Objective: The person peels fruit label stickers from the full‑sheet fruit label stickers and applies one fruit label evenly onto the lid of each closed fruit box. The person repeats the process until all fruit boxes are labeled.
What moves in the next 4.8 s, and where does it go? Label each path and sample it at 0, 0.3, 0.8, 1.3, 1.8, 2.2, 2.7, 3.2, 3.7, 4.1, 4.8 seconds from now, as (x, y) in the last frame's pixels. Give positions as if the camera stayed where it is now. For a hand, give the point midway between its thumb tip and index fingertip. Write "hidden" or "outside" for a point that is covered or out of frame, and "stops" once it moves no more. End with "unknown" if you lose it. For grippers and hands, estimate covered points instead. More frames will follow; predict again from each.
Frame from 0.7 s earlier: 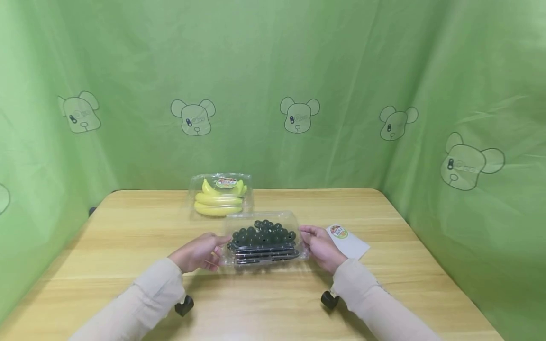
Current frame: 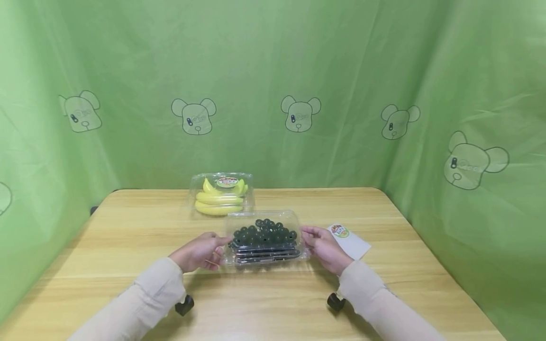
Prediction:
white sticker backing sheet: (350, 245) (350, 245) (350, 245) (350, 245) (350, 245) (350, 245) (350, 245) (350, 245) (350, 245) (335, 251) (336, 256)
right hand: (315, 231) (315, 236) (315, 242) (315, 245) (316, 246) (316, 244) (324, 242) (335, 237) (347, 234) (355, 236) (359, 246)

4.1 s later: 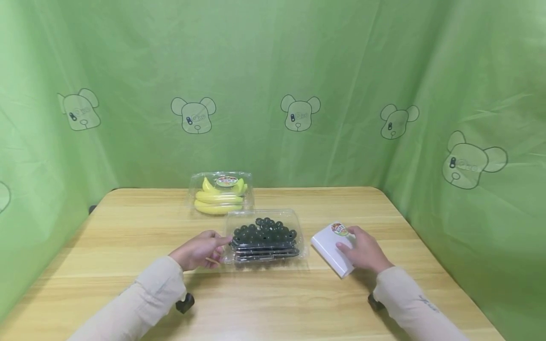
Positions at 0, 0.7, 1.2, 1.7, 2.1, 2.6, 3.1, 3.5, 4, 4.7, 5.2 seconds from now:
round colorful fruit label sticker: (340, 229) (338, 233) (338, 236) (338, 236) (334, 238) (334, 238) (334, 239) (335, 239) (336, 238) (336, 240) (332, 244)
left hand: (243, 239) (242, 240) (243, 235) (253, 235) (264, 235) (285, 242) (303, 245) (318, 244) (337, 262) (349, 261) (347, 254)
right hand: (354, 235) (358, 245) (359, 248) (360, 247) (358, 248) (356, 254) (357, 255) (358, 254) (358, 253) (357, 256) (353, 261)

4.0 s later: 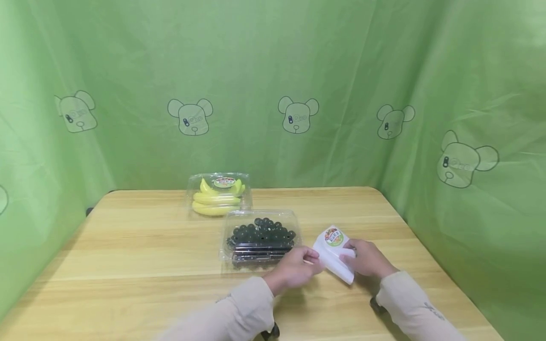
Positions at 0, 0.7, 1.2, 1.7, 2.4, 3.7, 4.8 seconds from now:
white sticker backing sheet: (334, 255) (333, 256) (331, 261) (331, 266) (330, 268) (332, 272) (333, 273)
round colorful fruit label sticker: (334, 238) (333, 239) (330, 244) (332, 246) (334, 249) (331, 252) (332, 254)
left hand: (335, 261) (347, 260) (344, 253) (339, 259) (334, 263) (336, 260) (339, 261)
right hand: (355, 252) (354, 255) (350, 260) (349, 258) (347, 252) (345, 255) (343, 259)

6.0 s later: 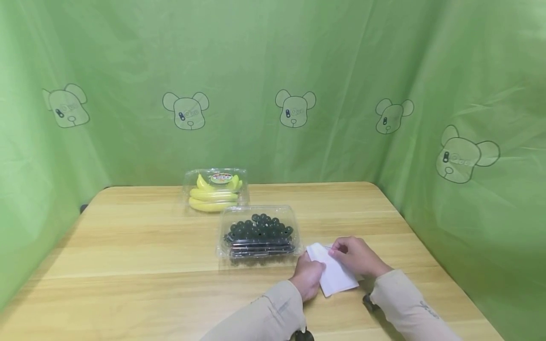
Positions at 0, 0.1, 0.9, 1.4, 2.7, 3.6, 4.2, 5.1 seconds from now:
round colorful fruit label sticker: (334, 248) (334, 248) (341, 244) (347, 241) (347, 239) (355, 235) (355, 235) (354, 230)
right hand: (343, 251) (344, 251) (349, 244) (354, 240) (365, 232) (375, 229) stops

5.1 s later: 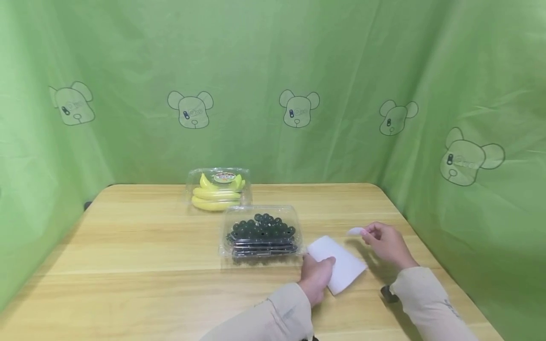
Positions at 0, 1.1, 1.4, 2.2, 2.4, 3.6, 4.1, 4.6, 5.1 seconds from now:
round colorful fruit label sticker: (357, 231) (352, 230) (352, 228) (352, 227) (353, 227) (357, 224) (363, 219) stops
left hand: (337, 255) (334, 258) (343, 257) (353, 233) stops
right hand: (374, 232) (370, 232) (370, 232) (371, 231) (372, 230) (372, 225) (380, 222) (381, 213) (378, 219)

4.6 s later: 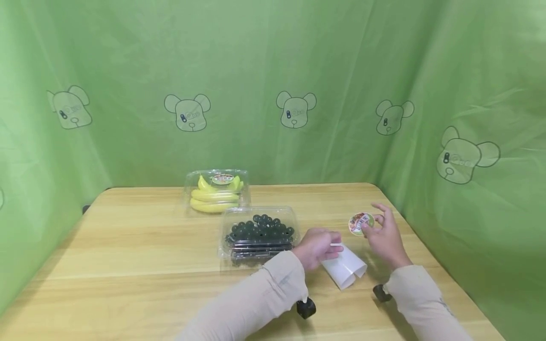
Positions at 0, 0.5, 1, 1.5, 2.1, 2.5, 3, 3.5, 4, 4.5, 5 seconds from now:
round colorful fruit label sticker: (362, 224) (361, 221) (353, 222) (344, 224) (337, 221) (331, 220) (311, 214) (298, 212) (288, 212) (284, 211) (279, 212)
left hand: (351, 235) (350, 235) (350, 228) (351, 221) (345, 218) (336, 218) (318, 213) (303, 212) (293, 212) (289, 214) (286, 215)
right hand: (379, 213) (376, 219) (370, 221) (364, 218) (358, 216) (353, 216) (335, 210) (321, 210) (311, 209) (306, 207) (303, 207)

